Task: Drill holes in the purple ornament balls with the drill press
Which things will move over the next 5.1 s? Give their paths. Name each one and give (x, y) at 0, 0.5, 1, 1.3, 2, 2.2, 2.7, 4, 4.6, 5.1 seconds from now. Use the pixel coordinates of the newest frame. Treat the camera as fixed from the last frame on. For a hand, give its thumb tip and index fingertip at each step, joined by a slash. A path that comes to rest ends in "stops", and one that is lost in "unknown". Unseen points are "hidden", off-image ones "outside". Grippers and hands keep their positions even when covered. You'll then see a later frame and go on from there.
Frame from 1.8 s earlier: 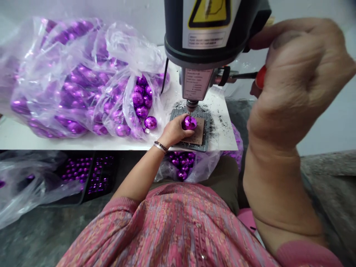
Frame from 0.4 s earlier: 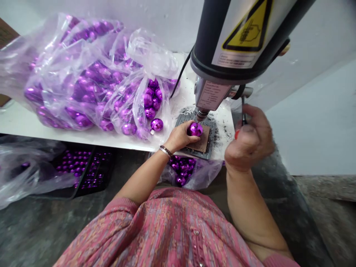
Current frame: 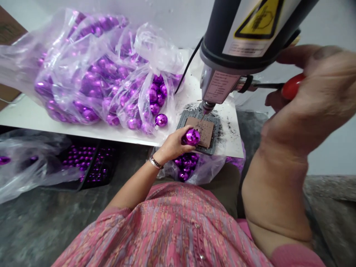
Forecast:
drill press feed lever with red knob: (293, 87) (293, 89) (290, 91) (288, 90) (293, 90) (288, 90) (283, 101) (257, 121) (290, 91) (289, 94)
shiny purple ornament ball: (161, 120) (161, 121) (163, 118) (176, 122) (194, 125) (198, 125) (198, 126) (200, 127) (189, 148) hidden
left hand: (192, 147)/(194, 128) (167, 130)/(169, 122) (167, 122)/(163, 110) (176, 115)/(177, 116) (199, 130)/(195, 122) (200, 133)/(198, 118) (201, 134)/(199, 119) (203, 134)/(200, 121) (191, 158)/(193, 140) (172, 128)/(174, 122)
right hand: (345, 48)/(269, 66) (327, 53)/(274, 59) (326, 57)/(266, 72) (339, 55)/(266, 81) unknown

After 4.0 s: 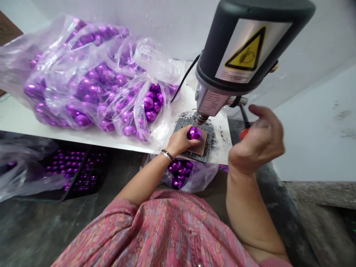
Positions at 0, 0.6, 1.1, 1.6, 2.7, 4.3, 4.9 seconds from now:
drill press feed lever with red knob: (246, 133) (273, 109) (273, 112) (272, 115) (262, 120) (279, 90) (281, 85)
shiny purple ornament ball: (195, 134) (184, 155) hidden hidden hidden hidden hidden
shiny purple ornament ball: hidden hidden hidden hidden (177, 137) (186, 130) (190, 132)
left hand: (198, 141)/(195, 129) (186, 165)/(188, 148) (167, 135)/(170, 129) (150, 119)/(151, 109) (175, 144)/(178, 127) (191, 133)/(186, 127) (191, 141)/(190, 124)
right hand: (265, 121)/(245, 108) (313, 82)/(256, 87) unknown

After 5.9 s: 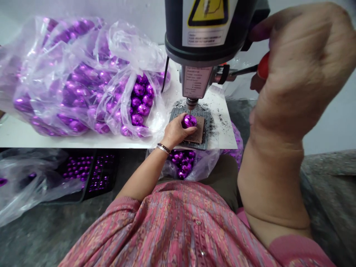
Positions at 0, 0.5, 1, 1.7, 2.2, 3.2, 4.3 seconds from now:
drill press feed lever with red knob: (264, 66) (246, 102) (239, 110) (255, 92) (265, 79) (260, 84) (254, 89)
shiny purple ornament ball: (190, 122) (190, 123) (191, 123) (189, 125) (180, 151) hidden hidden
shiny purple ornament ball: (142, 131) (142, 131) (142, 131) (142, 131) (142, 131) (140, 126) (173, 130)
left hand: (194, 128)/(189, 117) (194, 128)/(190, 118) (195, 128)/(191, 118) (193, 132)/(189, 119) (184, 160)/(181, 141) (142, 130)/(142, 118) (180, 135)/(169, 120)
right hand: (296, 13)/(248, 43) (250, 93)/(248, 56) (241, 105)/(234, 77) (283, 64)/(242, 56) (302, 44)/(246, 48) (302, 49)/(239, 66) (284, 51)/(232, 61)

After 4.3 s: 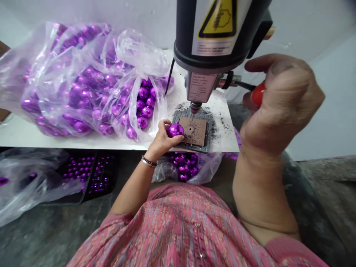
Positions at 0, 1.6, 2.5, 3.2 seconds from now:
drill press feed lever with red knob: (259, 94) (254, 97) (244, 110) (240, 116)
shiny purple ornament ball: (176, 132) hidden (192, 126) (192, 126)
right hand: (288, 59)/(237, 67) (276, 68)/(235, 72) (246, 108)/(237, 78) (243, 114)/(235, 90)

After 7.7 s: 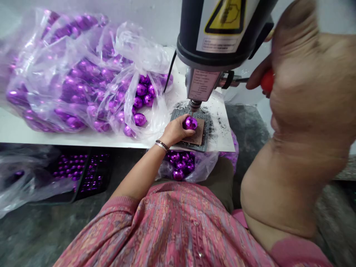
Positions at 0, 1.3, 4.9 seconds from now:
drill press feed lever with red knob: (268, 82) (241, 118) hidden
shiny purple ornament ball: (140, 119) (140, 119) (191, 123)
right hand: outside/(252, 80) (253, 107)/(252, 83) unknown

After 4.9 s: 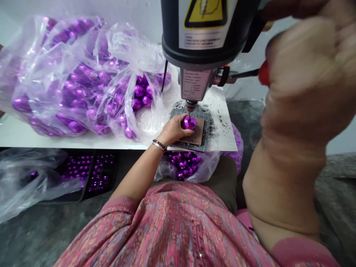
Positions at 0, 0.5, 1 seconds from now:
drill press feed lever with red knob: hidden (246, 108) (236, 118)

